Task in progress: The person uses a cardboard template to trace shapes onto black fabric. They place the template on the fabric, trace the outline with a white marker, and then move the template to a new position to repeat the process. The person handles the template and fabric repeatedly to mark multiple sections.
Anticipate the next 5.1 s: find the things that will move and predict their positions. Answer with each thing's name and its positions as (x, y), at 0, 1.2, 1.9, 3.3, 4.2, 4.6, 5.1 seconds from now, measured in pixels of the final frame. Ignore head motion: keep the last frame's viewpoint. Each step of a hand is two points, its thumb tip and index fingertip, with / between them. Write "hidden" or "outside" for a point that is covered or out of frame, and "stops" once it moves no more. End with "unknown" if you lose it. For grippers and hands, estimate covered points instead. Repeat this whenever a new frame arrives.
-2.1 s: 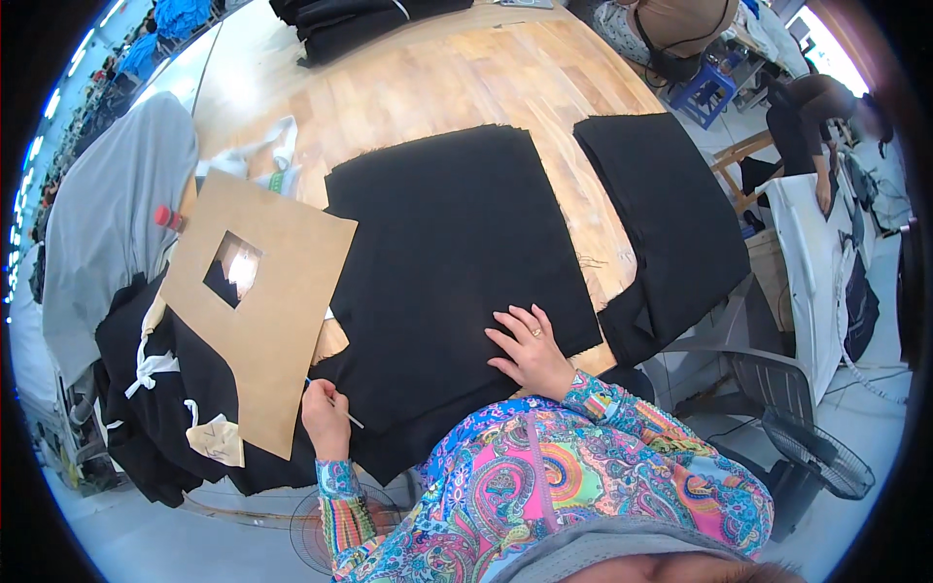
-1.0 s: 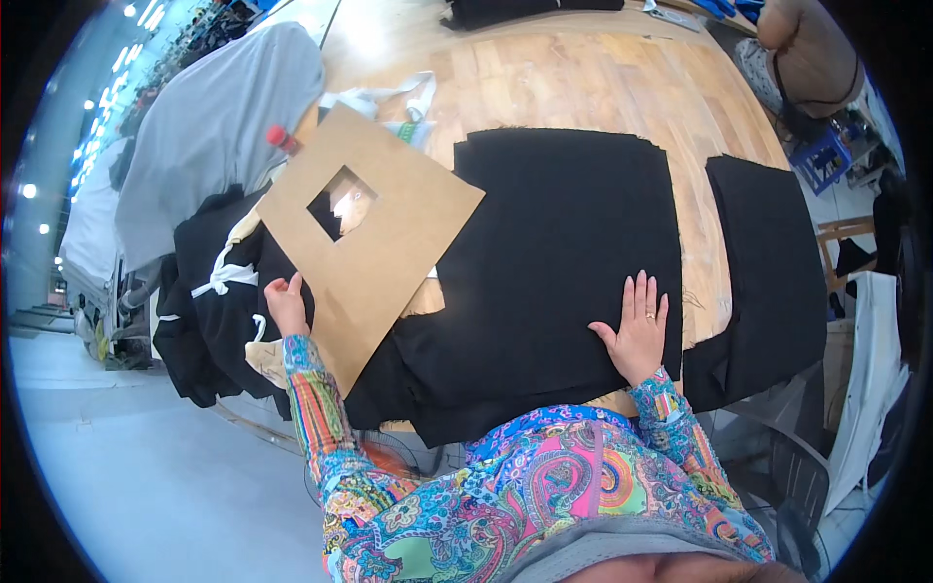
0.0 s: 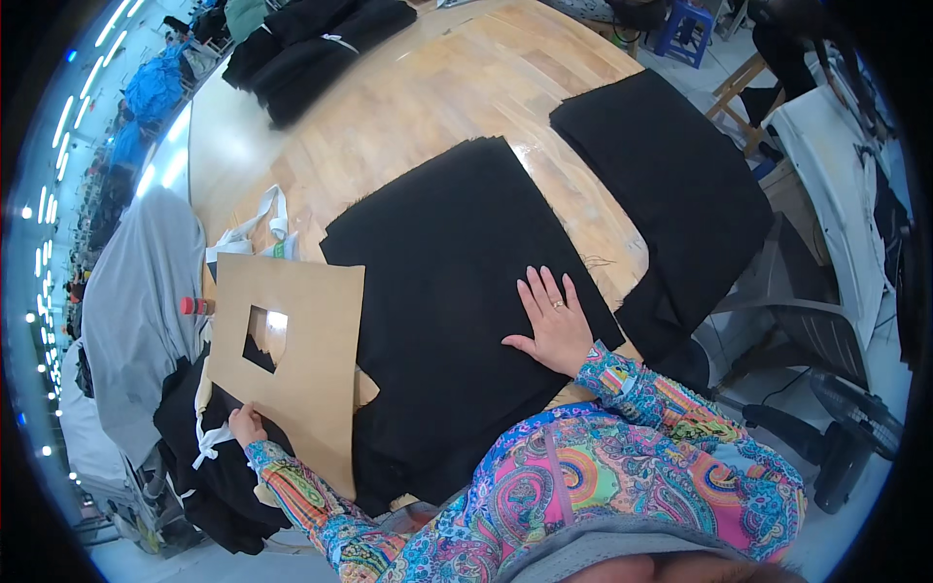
brown cardboard template: (296, 353) (425, 319) (460, 311) (453, 295) (460, 307) stops
left hand: (247, 401)/(243, 409) (312, 361)/(302, 366) (373, 257)/(368, 252) (449, 169)/(444, 167) stops
right hand: (509, 340)/(525, 282) (582, 300)/(563, 284) (573, 338)/(570, 306) (565, 350)/(563, 329) (579, 345)/(577, 357) (585, 341)/(582, 353) (587, 340)/(587, 351)

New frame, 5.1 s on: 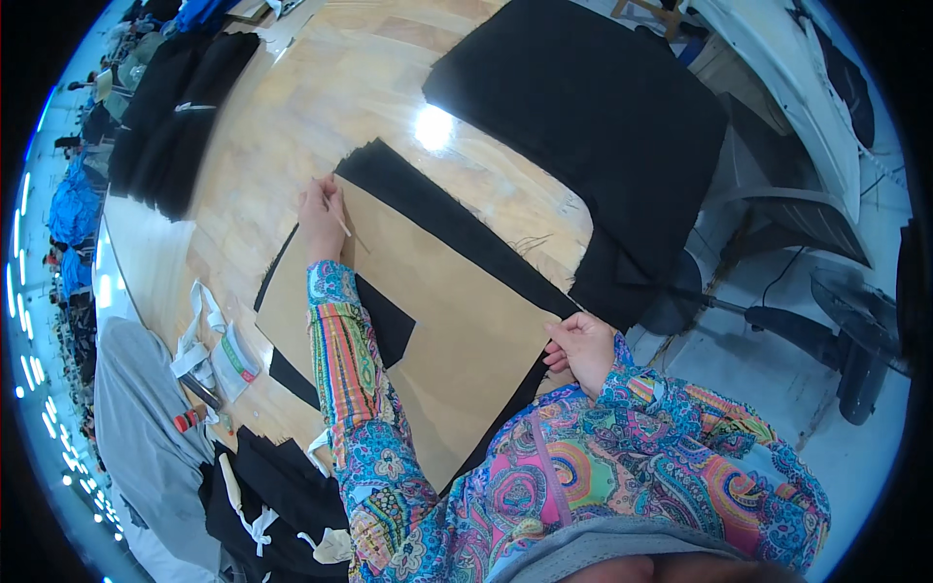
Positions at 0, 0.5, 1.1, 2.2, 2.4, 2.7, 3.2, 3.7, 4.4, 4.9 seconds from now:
thin white marker: (340, 223) (337, 219) (333, 222) (337, 223) (344, 220) (343, 222) (351, 215) (309, 289) (337, 293) (299, 351)
left hand: (337, 188)/(332, 190) (338, 191)/(330, 188) (334, 193)/(326, 193) (335, 192)/(328, 191) (337, 189)/(330, 189) (334, 195)/(325, 193) (341, 187)/(333, 186) (330, 269)/(333, 262) (354, 278)/(351, 274) (323, 326)/(322, 323)
right hand: (549, 324)/(554, 334) (550, 325)/(555, 335) (550, 328)/(554, 336) (548, 326)/(553, 334) (564, 328)/(571, 327) (500, 338)/(481, 314) (455, 285)/(425, 260) (445, 285)/(398, 269) stops

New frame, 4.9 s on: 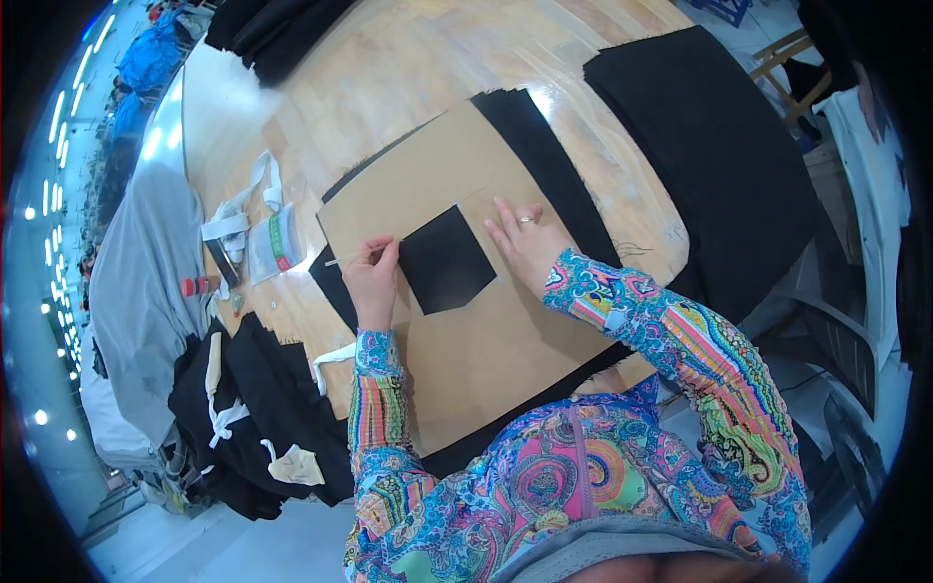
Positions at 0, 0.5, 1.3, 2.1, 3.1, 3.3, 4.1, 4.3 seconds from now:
thin white marker: (354, 257) (357, 264) (354, 268) (401, 315) (442, 317) (443, 317) (416, 323) (407, 324)
left hand: (391, 241)/(390, 239) (384, 248)/(382, 246) (380, 253)/(380, 251) (413, 304)/(410, 300) (458, 307)/(456, 303) (459, 308)/(457, 304) (428, 313)/(427, 311) (420, 316)/(418, 312)

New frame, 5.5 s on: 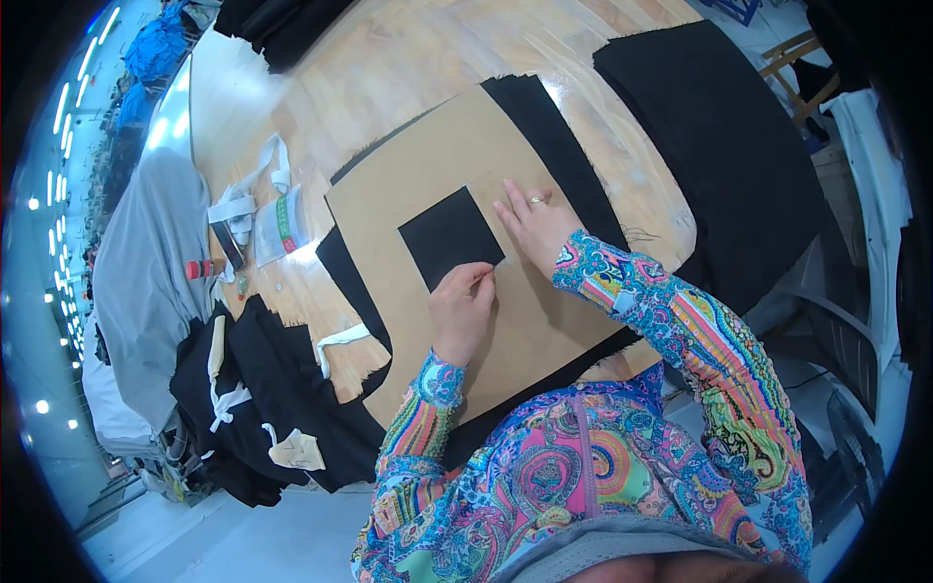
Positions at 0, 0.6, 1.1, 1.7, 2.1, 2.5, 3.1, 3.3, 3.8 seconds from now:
brown cardboard template: (475, 257) (476, 258) (476, 258) (477, 256) (477, 257) (481, 255) (480, 266) (478, 275) (299, 313)
thin white marker: (477, 283) (457, 300) (439, 212) (448, 204) (480, 254) (436, 277) (371, 346) (366, 354) (266, 444)
black fabric panel: (561, 156) (561, 156) (561, 156) (561, 156) (561, 156) (561, 156) (561, 156) (561, 156) (484, 274)
left hand: (486, 275)/(486, 270) (467, 294)/(465, 290) (453, 205)/(450, 200) (459, 191)/(456, 189) (490, 247)/(490, 244) (451, 266)/(450, 262) (384, 315)/(379, 317) (382, 322)/(374, 324) (262, 394)/(259, 396)
right hand: (535, 234)/(503, 200) (535, 230)/(504, 199) (535, 231)/(502, 199) (535, 233)/(498, 202) (534, 234)/(498, 202) (533, 231)/(503, 201) (566, 246)/(569, 188) (568, 231)/(576, 186) (615, 304)/(625, 280)

